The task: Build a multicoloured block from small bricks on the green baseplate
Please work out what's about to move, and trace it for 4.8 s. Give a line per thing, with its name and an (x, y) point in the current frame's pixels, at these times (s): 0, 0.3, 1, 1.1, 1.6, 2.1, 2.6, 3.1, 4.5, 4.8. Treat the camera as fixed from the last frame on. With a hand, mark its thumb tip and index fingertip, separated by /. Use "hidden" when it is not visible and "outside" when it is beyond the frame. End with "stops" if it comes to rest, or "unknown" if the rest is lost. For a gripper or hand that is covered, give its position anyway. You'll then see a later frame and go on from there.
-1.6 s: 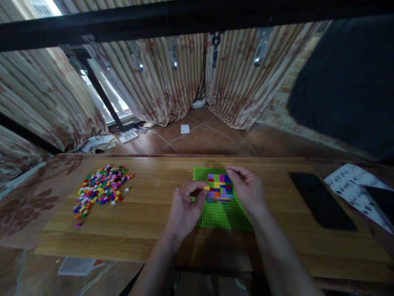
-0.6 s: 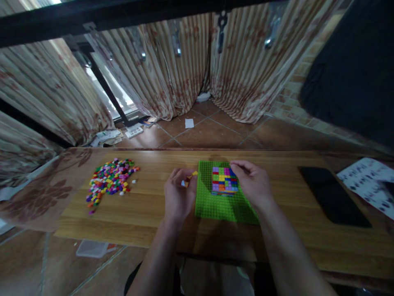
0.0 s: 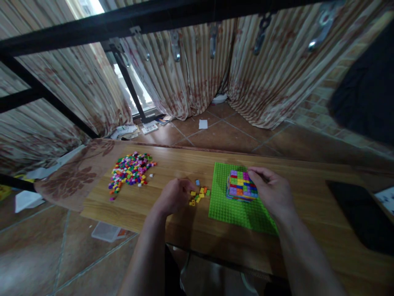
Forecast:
left hand: (185, 195)/(195, 193) (192, 200)/(201, 198) (222, 190)/(228, 187) (231, 192)/(237, 185) (243, 191)/(245, 187) (242, 191)/(246, 186) (235, 189)/(241, 184) (239, 188)/(244, 189) (236, 192)/(239, 188) (233, 188)/(235, 187)
right hand: (249, 171)/(246, 170) (248, 171)/(246, 170) (250, 170)/(245, 169) (250, 170)/(246, 169) (250, 171)/(245, 169) (250, 172)/(245, 170) (250, 171)/(246, 170) (249, 172)/(245, 170) (242, 179)/(241, 167) (242, 178)/(240, 167)

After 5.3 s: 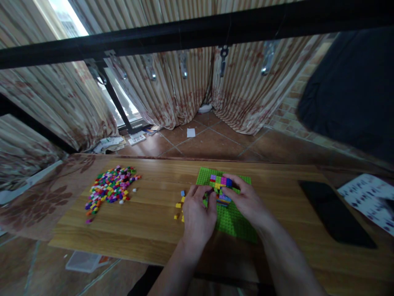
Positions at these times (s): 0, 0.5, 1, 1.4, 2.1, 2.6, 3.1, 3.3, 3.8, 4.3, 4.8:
small orange brick: hidden hidden hidden hidden hidden hidden hidden hidden hidden (184, 199) (190, 191)
left hand: (212, 194)/(215, 192) (219, 193)/(218, 193) (213, 193)/(216, 193) (216, 195)/(217, 195) (218, 196)/(221, 198) (218, 195)/(222, 197) (208, 191)/(212, 191) (189, 185)/(192, 188) (180, 195)/(185, 193) (183, 202)/(190, 199) (192, 197)/(195, 194)

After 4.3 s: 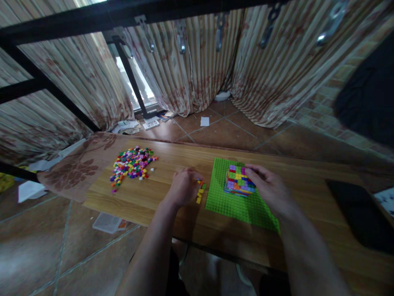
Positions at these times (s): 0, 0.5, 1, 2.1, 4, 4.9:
small orange brick: (199, 182) (206, 175) (235, 174) hidden hidden hidden
left hand: (197, 185)/(205, 183) (208, 180)/(211, 178) (233, 183)/(238, 178) (230, 179)/(233, 168) (192, 181)/(194, 185) (193, 181)/(200, 182)
right hand: (245, 169)/(242, 167) (245, 168)/(241, 167) (245, 169)/(240, 166) (235, 174)/(240, 162) (247, 166)/(245, 165) (246, 167)/(243, 167)

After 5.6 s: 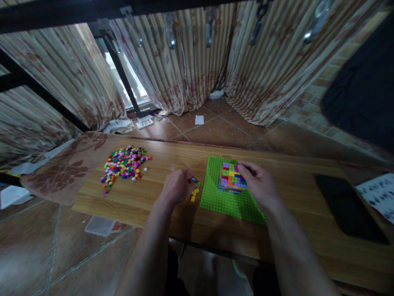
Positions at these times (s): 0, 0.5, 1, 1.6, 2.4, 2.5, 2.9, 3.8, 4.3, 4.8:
small orange brick: hidden (187, 179) (212, 174) (226, 168) hidden hidden hidden hidden hidden hidden
left hand: (195, 184)/(194, 183) (189, 182)/(193, 180) (212, 176)/(216, 170) (228, 174)/(228, 167) (230, 175)/(224, 169) (230, 175)/(224, 169) (230, 174)/(224, 170) (201, 159)/(200, 162) (182, 189)/(185, 186) (184, 187)/(187, 187)
right hand: (238, 166)/(235, 164) (238, 166)/(235, 164) (242, 162)/(239, 161) (242, 162)/(239, 160) (228, 172)/(230, 160) (228, 172)/(230, 160) (227, 172)/(229, 161) (232, 170)/(232, 162) (242, 163)/(241, 159) (240, 163)/(239, 160)

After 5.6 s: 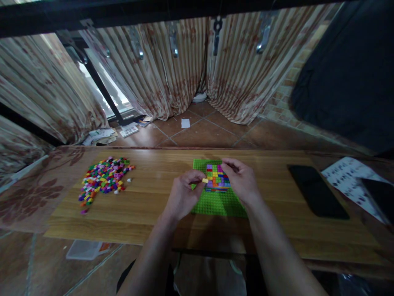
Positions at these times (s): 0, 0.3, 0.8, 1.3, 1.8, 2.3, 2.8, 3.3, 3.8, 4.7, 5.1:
yellow rectangular brick: (205, 180) (208, 179) (207, 176) (201, 172) (205, 180) (208, 178) (212, 179) hidden hidden hidden (203, 180)
left hand: (205, 183)/(208, 184) (208, 183)/(211, 183) (206, 181)/(208, 180) (203, 174)/(202, 174) (205, 177)/(202, 191) (207, 178)/(204, 190) (210, 178)/(206, 190) (210, 175)/(206, 189) (210, 173)/(209, 181) (209, 174)/(209, 182) (181, 181)/(183, 177)
right hand: (221, 164)/(220, 160) (221, 164)/(219, 160) (221, 164)/(220, 160) (223, 163)/(221, 156) (224, 163)/(221, 158) (223, 164)/(220, 159) (218, 169)/(217, 158) (212, 178)/(213, 161) (213, 174)/(213, 162) (213, 174)/(212, 162) (219, 167)/(217, 161)

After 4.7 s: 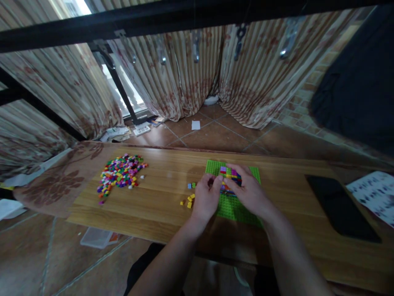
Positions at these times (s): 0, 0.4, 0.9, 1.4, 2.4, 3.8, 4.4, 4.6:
light blue brick: (190, 186) (189, 185) (189, 183) (194, 184) (209, 186) (209, 193) stops
lime green brick: (194, 185) (194, 185) hidden hidden (214, 180) (221, 187) stops
left hand: (221, 176)/(221, 184) (191, 181)/(194, 178) (189, 187)/(193, 187) (206, 177)/(206, 174) (213, 179)/(212, 188) (216, 187)/(213, 192) (213, 186)/(213, 191) (213, 185)/(211, 189)
right hand: (225, 177)/(224, 165) (232, 171)/(229, 164) (230, 168)/(225, 163) (225, 177)/(222, 166) (215, 184)/(211, 178) (223, 188)/(222, 190) stops

